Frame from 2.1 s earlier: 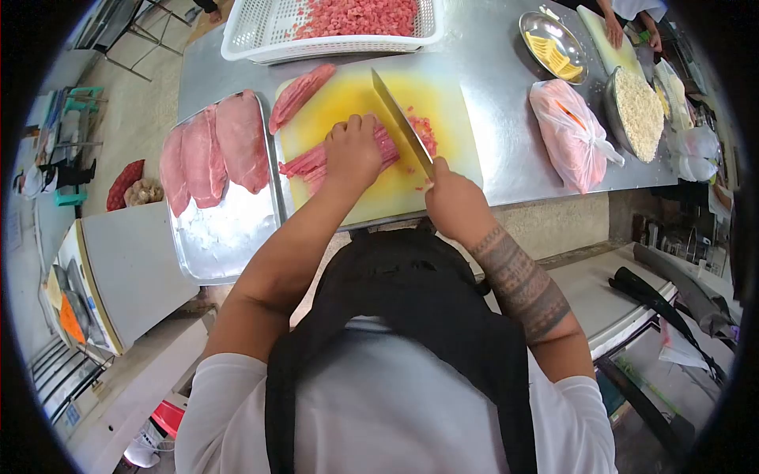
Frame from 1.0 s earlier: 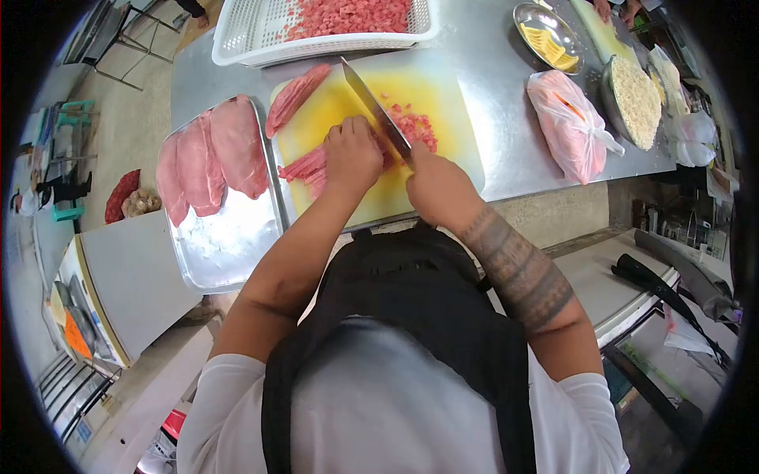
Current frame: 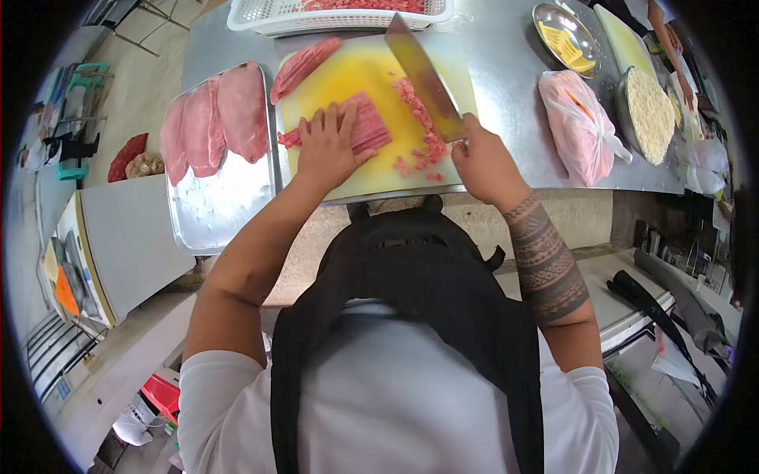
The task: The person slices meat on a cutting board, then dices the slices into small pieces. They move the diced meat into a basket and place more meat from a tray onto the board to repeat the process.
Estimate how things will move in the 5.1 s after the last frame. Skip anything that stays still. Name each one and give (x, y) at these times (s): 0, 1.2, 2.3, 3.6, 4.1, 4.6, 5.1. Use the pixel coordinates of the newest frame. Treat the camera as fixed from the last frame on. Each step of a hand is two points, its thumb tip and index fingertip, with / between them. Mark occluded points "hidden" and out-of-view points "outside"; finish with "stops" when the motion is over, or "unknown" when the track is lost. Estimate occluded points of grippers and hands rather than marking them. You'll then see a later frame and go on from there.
cleaver with wooden handle: (427, 83) (443, 98) (478, 112) (443, 125) (467, 97) (481, 159) (482, 155)
small pile of diced meat: (420, 124) (476, 108) (440, 126) (439, 118) hidden hidden hidden
left hand: (372, 152)/(353, 103) (476, 157)/(500, 115) (457, 99)/(422, 65) (462, 147)/(446, 107) outside (414, 106)/(415, 100) (363, 58)/(333, 23)
right hand: (458, 146)/(462, 130) (494, 152)/(495, 139) (494, 155)/(496, 156) (442, 186)/(441, 182) (489, 158)/(492, 158) (481, 211)/(486, 210) (472, 207)/(480, 205)

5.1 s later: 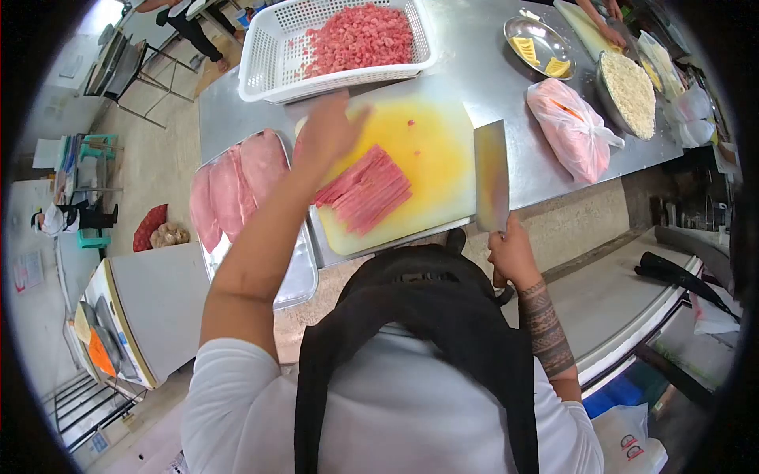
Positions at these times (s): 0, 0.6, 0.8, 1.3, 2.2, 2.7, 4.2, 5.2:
cleaver with wooden handle: (492, 181) (472, 176) (476, 180) (478, 179) (465, 170) (422, 184) (386, 143) (386, 159)
bundle of raw meat strips: (366, 190) (364, 158) (365, 158) (383, 185) (373, 176) (369, 181) (357, 178) (357, 180)
left hand: (371, 114)/(338, 86) (394, 180)/(370, 130) (395, 177)/(374, 125) (423, 141)/(414, 125) (392, 147)/(384, 139) (391, 162)/(389, 146) (388, 161)/(385, 149) (379, 167)/(376, 153)
right hand: (493, 231)/(500, 227) (481, 225)/(482, 220) (484, 226)/(487, 221) (485, 224)/(492, 217) (481, 222)/(487, 216) (449, 246)/(455, 233) (411, 193)/(416, 178) (422, 215)/(424, 206)

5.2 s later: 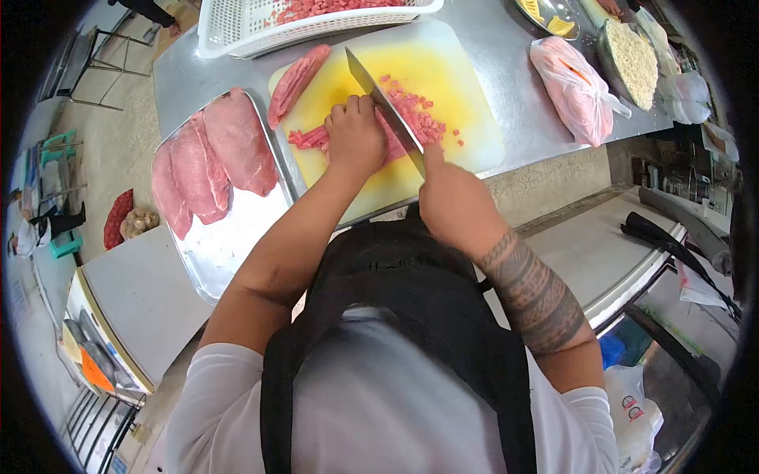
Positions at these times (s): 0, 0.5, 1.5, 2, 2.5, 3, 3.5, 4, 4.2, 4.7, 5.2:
cleaver with wooden handle: (389, 114) (387, 102) (359, 104) (403, 137) (421, 105) (437, 121) (402, 82) (395, 82) (410, 91) (384, 84) (377, 87)
bundle of raw meat strips: (344, 137) (348, 139) (338, 137) (346, 144) (376, 123) (376, 121) (372, 122) (369, 124) stops
left hand: (372, 122)/(369, 106) (361, 121)/(360, 107) (359, 123)/(356, 111) (386, 166)/(353, 110) (421, 137)/(385, 85) (386, 106)/(385, 90) (385, 108)/(380, 94) (383, 106)/(378, 96) (381, 108)/(375, 96) (375, 109)/(370, 98) (374, 109)/(368, 98)
right hand: (434, 179)/(434, 168) (425, 156)/(429, 144) (396, 170)/(398, 157) (446, 191)/(451, 178) (459, 164)/(460, 151) (488, 186)/(487, 169) (450, 133)/(450, 118) (435, 131)/(439, 118) (450, 144)/(452, 134) (428, 131)/(428, 120) (421, 136)/(423, 124)

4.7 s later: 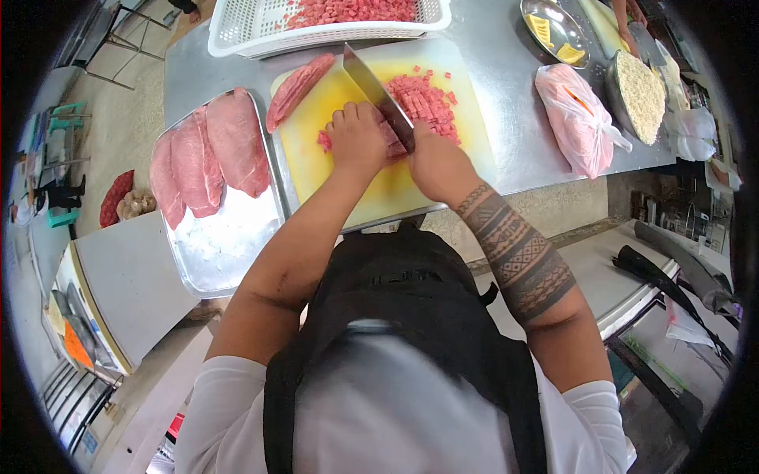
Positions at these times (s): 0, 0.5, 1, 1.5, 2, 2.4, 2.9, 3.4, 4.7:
cleaver with wooden handle: (382, 100) (375, 102) (374, 117) (384, 134) (380, 131) (378, 115) (356, 117) (361, 129) (354, 129)
bundle of raw meat strips: (363, 137) (360, 138) (361, 140) (365, 142) (366, 141) (363, 142) (362, 146) (360, 149) (358, 160)
left hand: (371, 123)/(368, 111) (370, 124)/(366, 112) (362, 128)/(360, 114) (357, 131)/(357, 118) (353, 133)/(352, 119) (352, 130)/(351, 119) (351, 134)/(349, 123) (350, 138)/(348, 127) (357, 154)/(353, 142)
right hand: (420, 151)/(422, 139) (413, 154)/(416, 143) (416, 180)/(418, 166) (431, 200)/(431, 186) (433, 194)/(432, 183) (418, 160)/(419, 145) (399, 171)/(400, 156) (403, 187)/(407, 174) (393, 183)/(394, 172)

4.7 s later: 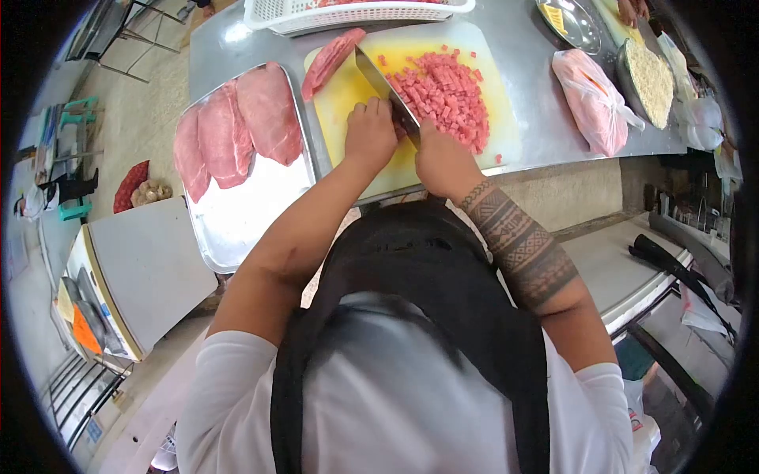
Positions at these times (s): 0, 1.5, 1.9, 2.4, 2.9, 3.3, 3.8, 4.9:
cleaver with wooden handle: (390, 96) (407, 97) (388, 84) (383, 85) (379, 102) (384, 120) (383, 113) (394, 122)
bundle of raw meat strips: (391, 128) (389, 134) (389, 135) (387, 134) (385, 134) (381, 136) (378, 136) hidden
left hand: (391, 122)/(387, 111) (380, 131)/(379, 127) (378, 135)/(382, 132) (377, 134)/(382, 131) (378, 139)/(378, 135) (374, 134)/(374, 132) (371, 138)/(371, 135) (443, 160)/(478, 132)
right hand: (428, 147)/(429, 138) (433, 150)/(437, 142) (408, 133)/(416, 125) (401, 139)/(411, 127) (398, 162)/(407, 152) (406, 173)/(412, 164) (401, 171)/(409, 163) (469, 201)/(470, 185)

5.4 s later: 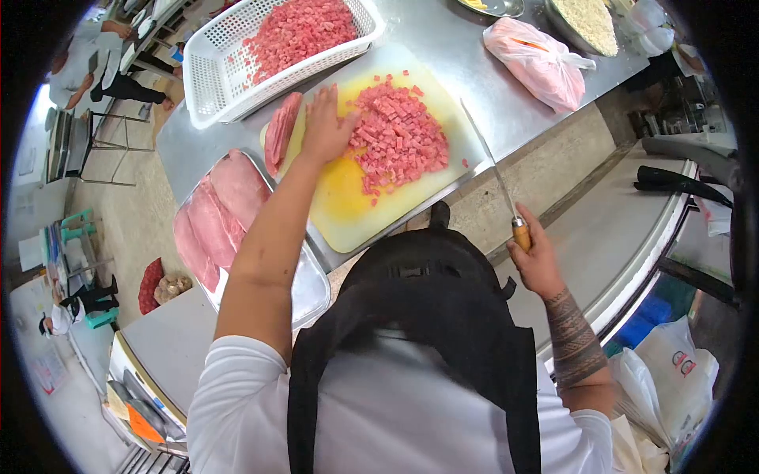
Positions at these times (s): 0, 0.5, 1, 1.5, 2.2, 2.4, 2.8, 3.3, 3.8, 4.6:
cleaver with wooden handle: (491, 162) (394, 133) (401, 100) (455, 114) (404, 160) (407, 161) (373, 70) (482, 149) (442, 123) (375, 138)
large pile of diced meat: (395, 134) (369, 147) (376, 143) (371, 139) (370, 134) (372, 132) (337, 47) (307, 16) hidden hidden
left hand: (360, 113)/(332, 85) (370, 91)/(365, 74) (334, 141)/(330, 117) (422, 187)/(391, 138) (422, 171)/(393, 132) (428, 171)/(399, 132) (394, 73)/(356, 28) (366, 101)/(339, 59) (383, 125)/(344, 84) (402, 131)/(363, 95)
right hand: (511, 241)/(520, 202) (414, 216)/(420, 180) (461, 156)/(445, 126) (499, 162)/(489, 154) (427, 210)/(418, 195) (435, 219)/(423, 195) (409, 125)/(392, 107) (504, 219)/(501, 198) (463, 187)/(460, 169) (400, 206)/(396, 182)

